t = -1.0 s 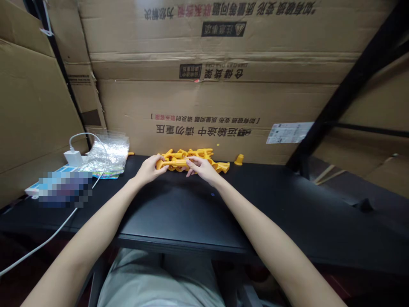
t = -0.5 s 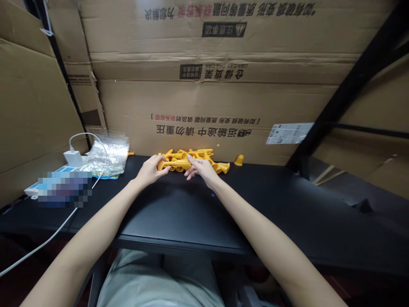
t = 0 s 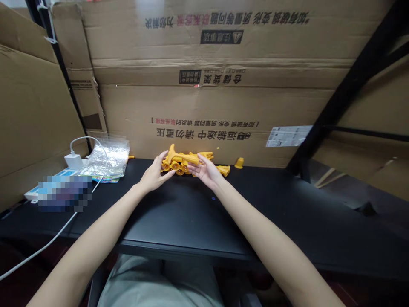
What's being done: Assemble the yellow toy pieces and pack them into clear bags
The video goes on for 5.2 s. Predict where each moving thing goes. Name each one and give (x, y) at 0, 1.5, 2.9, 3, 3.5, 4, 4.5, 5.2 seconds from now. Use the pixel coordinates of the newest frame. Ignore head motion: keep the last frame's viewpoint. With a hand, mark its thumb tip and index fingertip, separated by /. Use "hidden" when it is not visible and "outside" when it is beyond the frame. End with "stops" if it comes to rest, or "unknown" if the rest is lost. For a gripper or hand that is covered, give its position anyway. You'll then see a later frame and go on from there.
yellow bell-shaped toy piece: (240, 163) (240, 163) (240, 161) (239, 162) (247, 160) (247, 158) (247, 155) (243, 154)
yellow toy stem with spring: (132, 157) (132, 157) (132, 157) (132, 157) (132, 157) (132, 157) (144, 166) (144, 161)
left hand: (173, 171)/(169, 152) (171, 178)/(173, 177) (159, 172)/(160, 176) (150, 171)/(150, 174) (135, 168)/(131, 164) (133, 165)/(130, 162) (143, 163)/(144, 163) (139, 164)/(142, 160)
right hand: (197, 154)/(194, 158) (188, 159)/(185, 155) (234, 165)/(235, 161) (233, 165)/(234, 162) (238, 164)/(240, 160) (240, 163)/(240, 158) (241, 159)/(240, 157) (237, 157)/(246, 154)

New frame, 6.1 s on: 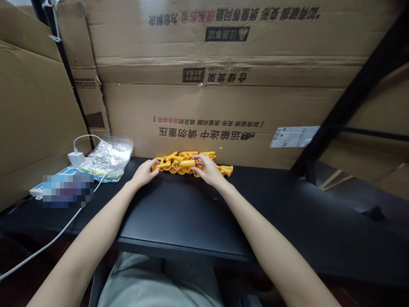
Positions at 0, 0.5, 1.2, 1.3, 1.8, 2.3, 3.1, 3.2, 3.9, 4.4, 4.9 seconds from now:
yellow bell-shaped toy piece: (189, 164) (188, 164) (191, 163) (190, 164) (185, 170) (185, 170) (182, 165) (182, 165) (183, 166) (183, 166) (194, 144)
yellow toy stem with spring: (161, 167) (163, 168) (163, 167) (163, 167) (168, 169) (168, 169) (166, 167) (166, 167) (166, 167) (167, 167) (181, 137)
left hand: (159, 169)/(161, 165) (159, 171)/(161, 166) (158, 169)/(161, 165) (159, 169)/(161, 165) (163, 171)/(167, 166) (164, 172)/(167, 167) (165, 170)/(165, 166) (166, 170)/(165, 166) (168, 170)/(165, 167) (168, 170)/(165, 166) (162, 165)/(159, 153)
right hand: (192, 167)/(192, 160) (192, 168)/(191, 161) (195, 166)/(192, 159) (193, 167)/(191, 160) (188, 161)/(191, 173) (190, 158)/(192, 178) (184, 167)/(185, 162) (185, 167)/(185, 161) (185, 165)/(186, 161) (186, 163)/(187, 166) (190, 148)/(195, 140)

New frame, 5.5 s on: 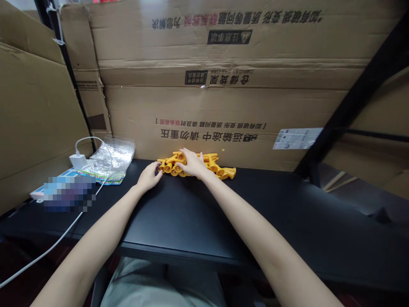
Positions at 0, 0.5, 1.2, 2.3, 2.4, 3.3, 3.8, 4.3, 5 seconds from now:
clear bag with colorful header: hidden (117, 160) (119, 157) (134, 152) (135, 151) (158, 164) (154, 167) (151, 169) (148, 171)
yellow toy with hammer head: hidden hidden hidden (163, 162) (163, 163) (192, 168) (194, 170) (196, 158) (177, 176)
left hand: (161, 171)/(163, 167) (140, 171)/(140, 164) (128, 171)/(128, 163) (136, 168)/(140, 159) (137, 167)/(141, 160) (144, 170)/(148, 170) (139, 173)/(141, 174) (142, 173)/(138, 172) (140, 175)/(138, 170)
right hand: (179, 163)/(179, 151) (214, 166)/(210, 160) (214, 170)/(208, 165) (156, 166)/(157, 159) (155, 170)/(157, 160) (191, 174)/(188, 165) (193, 173)/(188, 167) (193, 158)/(200, 155) (182, 173)/(184, 171)

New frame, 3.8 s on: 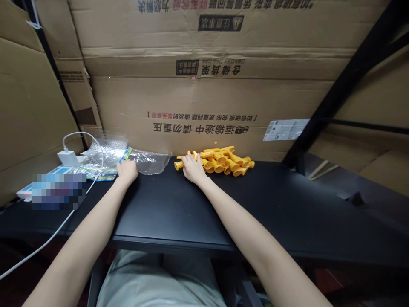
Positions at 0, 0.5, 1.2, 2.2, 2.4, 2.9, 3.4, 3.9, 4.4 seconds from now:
clear bag with colorful header: (147, 162) (144, 164) (142, 166) (150, 162) (149, 165) (157, 167) (157, 167) (159, 166) (163, 173)
yellow toy with hammer head: (187, 164) (188, 152) (170, 170) (166, 171) (166, 174) (157, 173) (155, 171) (153, 167) (148, 174)
left hand: (132, 169)/(135, 169) (135, 168)/(131, 168) (133, 170)/(131, 165) (159, 174)/(159, 176) (162, 173)/(160, 174) (135, 166)/(136, 163) (136, 162)/(135, 159) (137, 163)/(133, 154) (144, 164)/(141, 160)
right hand: (186, 167)/(181, 161) (185, 152)/(192, 149) (175, 167)/(177, 165) (170, 175)/(170, 169) (168, 179)/(167, 172) (166, 180)/(166, 175) (164, 179)/(165, 172) (161, 177)/(162, 168) (162, 181)/(161, 173)

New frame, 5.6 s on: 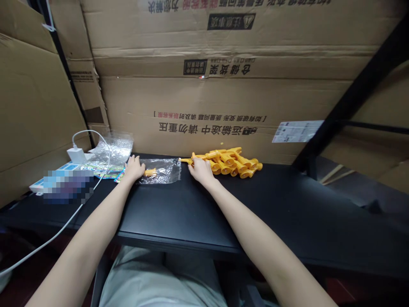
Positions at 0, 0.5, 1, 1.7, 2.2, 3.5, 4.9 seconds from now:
clear bag with colorful header: (156, 171) (156, 170) (157, 176) (163, 178) (164, 178) (155, 170) (157, 175)
yellow horn-shaped toy: (190, 161) (180, 161) (164, 172) (164, 169) (153, 167) stops
yellow horn-shaped toy: hidden hidden hidden hidden hidden (212, 151) (179, 170)
left hand: (142, 164)/(139, 156) (141, 163)/(137, 159) (153, 166)/(153, 164) (159, 169)/(158, 164) (156, 167)/(155, 163) (146, 162)/(142, 160) (152, 164)/(153, 166)
right hand: (190, 165)/(190, 162) (186, 162)/(183, 159) (171, 176)/(170, 171) (170, 175)/(170, 172) (162, 186)/(158, 184) (207, 150)/(214, 145) (184, 172)/(185, 173)

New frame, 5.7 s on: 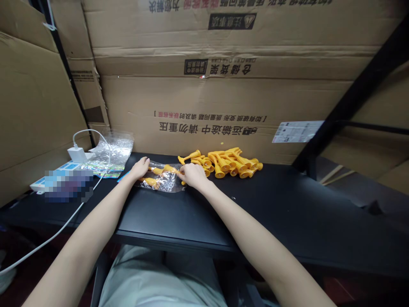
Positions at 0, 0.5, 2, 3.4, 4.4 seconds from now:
clear bag with colorful header: (158, 177) (160, 175) (158, 168) (158, 170) (161, 172)
yellow horn-shaped toy: (173, 171) (161, 166) (157, 165) stops
yellow horn-shaped toy with curved tip: (190, 157) (190, 157) (187, 158) (178, 171) (174, 171)
left hand: (149, 159)/(147, 158) (151, 157)/(154, 160) (149, 162)/(148, 156) (152, 162)/(151, 157) (155, 160)/(156, 157)
right hand: (178, 173)/(180, 174) (177, 173)/(173, 168) (186, 163)/(182, 157) (187, 175)/(181, 171) (179, 176)/(175, 170)

